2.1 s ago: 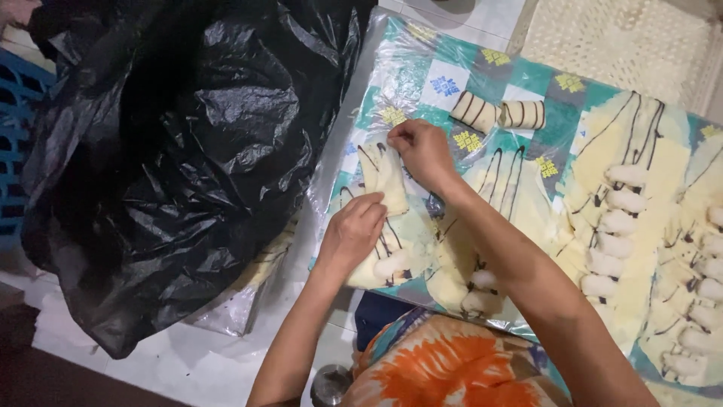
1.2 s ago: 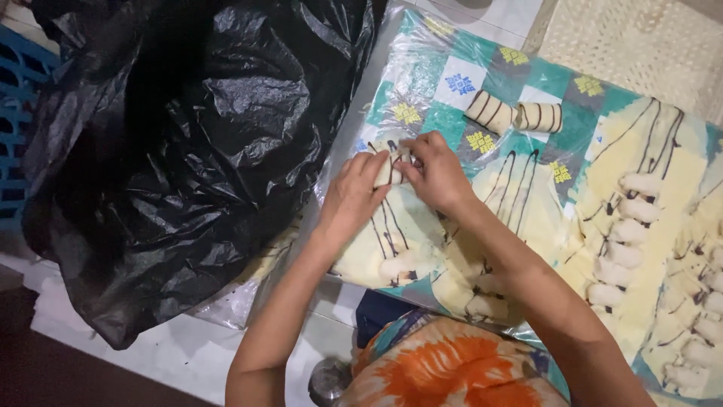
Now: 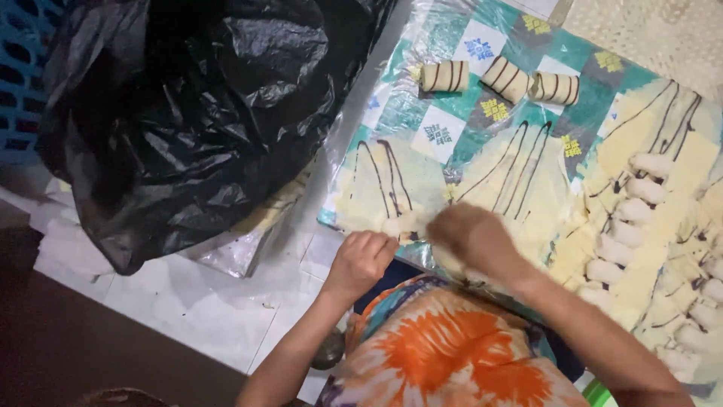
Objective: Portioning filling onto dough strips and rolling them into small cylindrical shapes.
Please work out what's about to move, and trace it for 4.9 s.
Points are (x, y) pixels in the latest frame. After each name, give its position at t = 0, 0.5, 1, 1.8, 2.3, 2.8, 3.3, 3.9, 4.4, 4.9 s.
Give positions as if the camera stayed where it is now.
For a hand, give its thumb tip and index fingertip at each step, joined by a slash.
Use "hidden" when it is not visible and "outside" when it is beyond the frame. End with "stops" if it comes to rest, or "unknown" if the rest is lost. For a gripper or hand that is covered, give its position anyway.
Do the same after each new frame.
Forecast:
chocolate-striped dough roll: (505, 79) (505, 79) (505, 79) (505, 79) (505, 79) (505, 79) (505, 79) (505, 79) (554, 92) (701, 94)
chocolate-striped dough roll: (444, 77) (444, 77) (444, 77) (444, 77) (444, 77) (444, 77) (444, 77) (444, 77) (503, 74) (552, 71)
chocolate-striped dough roll: (395, 224) (388, 193) (395, 204) (388, 181) (385, 180) (388, 185) (377, 172) (387, 160) (462, 123) (530, 89)
left hand: (399, 242)/(396, 239) (392, 209)/(388, 184) (402, 234)/(378, 196) (399, 220)/(395, 210) (395, 204)/(402, 195) (392, 222)/(391, 207) (377, 186)/(370, 172) (396, 160)/(392, 124) (471, 134)/(469, 95) (561, 39)/(554, 58)
right hand: (440, 240)/(427, 230) (396, 189)/(404, 181) (408, 229)/(411, 196) (395, 218)/(401, 213) (394, 148)/(393, 137) (389, 148)/(388, 147) (389, 181)/(389, 166) (411, 131)/(406, 122) (580, 80)/(582, 66) (692, 170)/(659, 174)

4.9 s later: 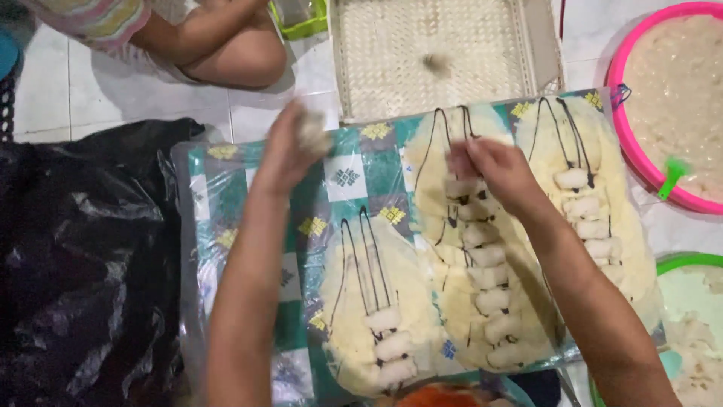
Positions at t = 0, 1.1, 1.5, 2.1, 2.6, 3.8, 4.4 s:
chocolate-striped dough roll: (383, 320) (370, 302) (373, 303) (366, 281) (367, 271) (354, 258) (358, 253)
left hand: (296, 103)/(311, 111) (366, 318)/(359, 316) (369, 302)/(369, 298) (365, 306)/(349, 261) (332, 280)/(328, 298) (362, 294)/(360, 281) (353, 264)/(350, 251)
right hand: (461, 141)/(448, 153) (395, 302)/(395, 288) (391, 292)/(391, 288) (386, 303)/(384, 264) (401, 270)/(424, 274) (355, 209)/(350, 204) (370, 269)/(365, 253)

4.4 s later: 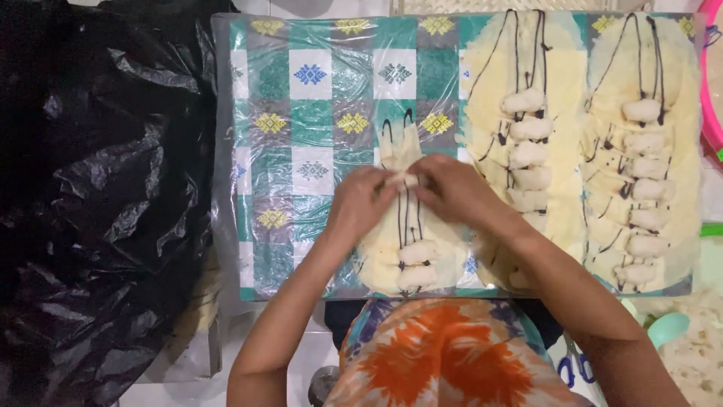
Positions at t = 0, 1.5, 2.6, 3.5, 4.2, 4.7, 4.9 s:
chocolate-striped dough roll: (403, 175) (360, 98) stops
chocolate-striped dough roll: (418, 252) (415, 247) (417, 230) (421, 218) (408, 206) (408, 203) (403, 200)
left hand: (396, 186)/(393, 177) (398, 259)/(389, 264) (419, 247)/(411, 208) (421, 228)/(413, 223) (411, 230)/(419, 218) (409, 235)/(413, 219) (410, 229)/(412, 213)
right hand: (414, 190)/(410, 177) (435, 283)/(439, 249) (429, 215)/(427, 199) (451, 223)/(462, 221) (431, 201)/(439, 220) (411, 171)/(410, 165) (420, 207)/(413, 188)

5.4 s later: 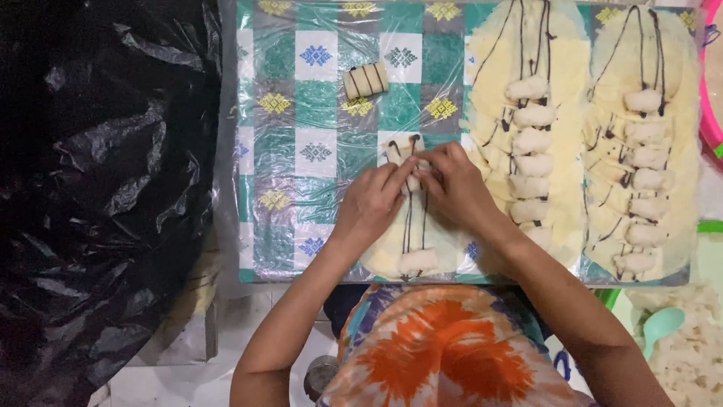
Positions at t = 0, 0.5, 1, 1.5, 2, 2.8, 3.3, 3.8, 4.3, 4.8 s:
chocolate-striped dough roll: (411, 170) (418, 139) (413, 121) (408, 102) stops
chocolate-striped dough roll: (418, 261) (418, 261) (418, 261) (415, 262) (422, 227) (409, 235) (417, 221) (413, 213) (414, 214) (413, 194)
left hand: (404, 195)/(414, 157) (414, 152)/(416, 117) (411, 118)/(418, 89) (406, 278)/(398, 274) (430, 252)/(419, 216) (371, 230)/(366, 245) (408, 251)/(414, 232) (426, 245)/(433, 237) (412, 247)/(414, 229) (406, 209)/(406, 169)
right hand: (417, 178)/(413, 156) (413, 145)/(419, 123) (477, 228)/(471, 220) (435, 281)/(436, 266) (433, 219)/(439, 219) (445, 244)/(462, 247) (417, 264)/(421, 251) (422, 185)/(420, 176) (421, 246)/(429, 208) (412, 213)/(419, 187)

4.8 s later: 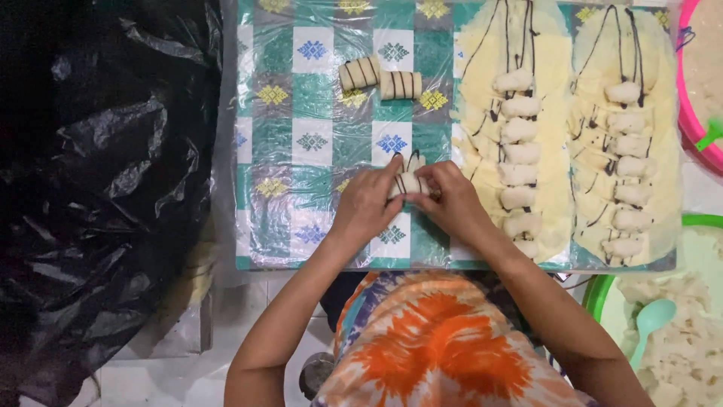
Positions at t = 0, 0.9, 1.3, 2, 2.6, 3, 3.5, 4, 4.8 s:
chocolate-striped dough roll: (359, 74) (359, 74) (381, 45) outside stops
chocolate-striped dough roll: (400, 85) (374, 74) (381, 31) outside stops
chocolate-striped dough roll: (408, 181) (312, 129) (324, 86) outside stops
chocolate-striped dough roll: (513, 81) (513, 81) (513, 81) (513, 81) (513, 81) (517, 80) (516, 66) (525, 65) (515, 68)
left hand: (401, 194)/(401, 154) (307, 105)/(310, 99) (295, 49)/(324, 55) (411, 152)/(380, 115) (469, 133)/(471, 123) (493, 105)/(483, 105) (492, 69)/(484, 66) (500, 96)/(509, 57) (467, 70)/(440, 96)
right hand: (408, 199)/(414, 173) (369, 86)/(365, 63) (394, 20)/(394, 20) (696, 172)/(657, 197) (660, 151)/(704, 130) (533, 117)/(525, 114) (520, 84)/(524, 80) (517, 90)/(519, 67) (542, 82)/(544, 108)

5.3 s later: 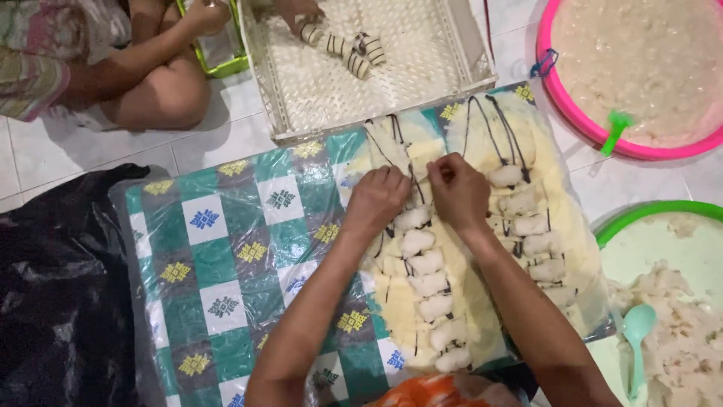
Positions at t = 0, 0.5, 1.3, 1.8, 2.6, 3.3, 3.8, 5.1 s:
chocolate-striped dough roll: (409, 164) (389, 158) (375, 141) (375, 143) (378, 115) (294, 59) stops
chocolate-striped dough wrapper with filling: (413, 218) (413, 218) (413, 218) (413, 218) (413, 218) (415, 222) (411, 212) (406, 192)
left hand: (407, 181)/(398, 179) (386, 187)/(400, 162) (395, 171)/(398, 164) (393, 178)/(395, 163) (378, 123)/(369, 93) (407, 203)/(395, 203) (403, 216)/(390, 225) (406, 219)/(383, 183)
right hand: (431, 169)/(437, 172) (398, 193)/(409, 188) (401, 115)/(408, 112) (416, 94)/(400, 78) (395, 134)/(395, 106) (444, 232)/(446, 226) (430, 219)/(434, 212) (426, 204)/(431, 174)

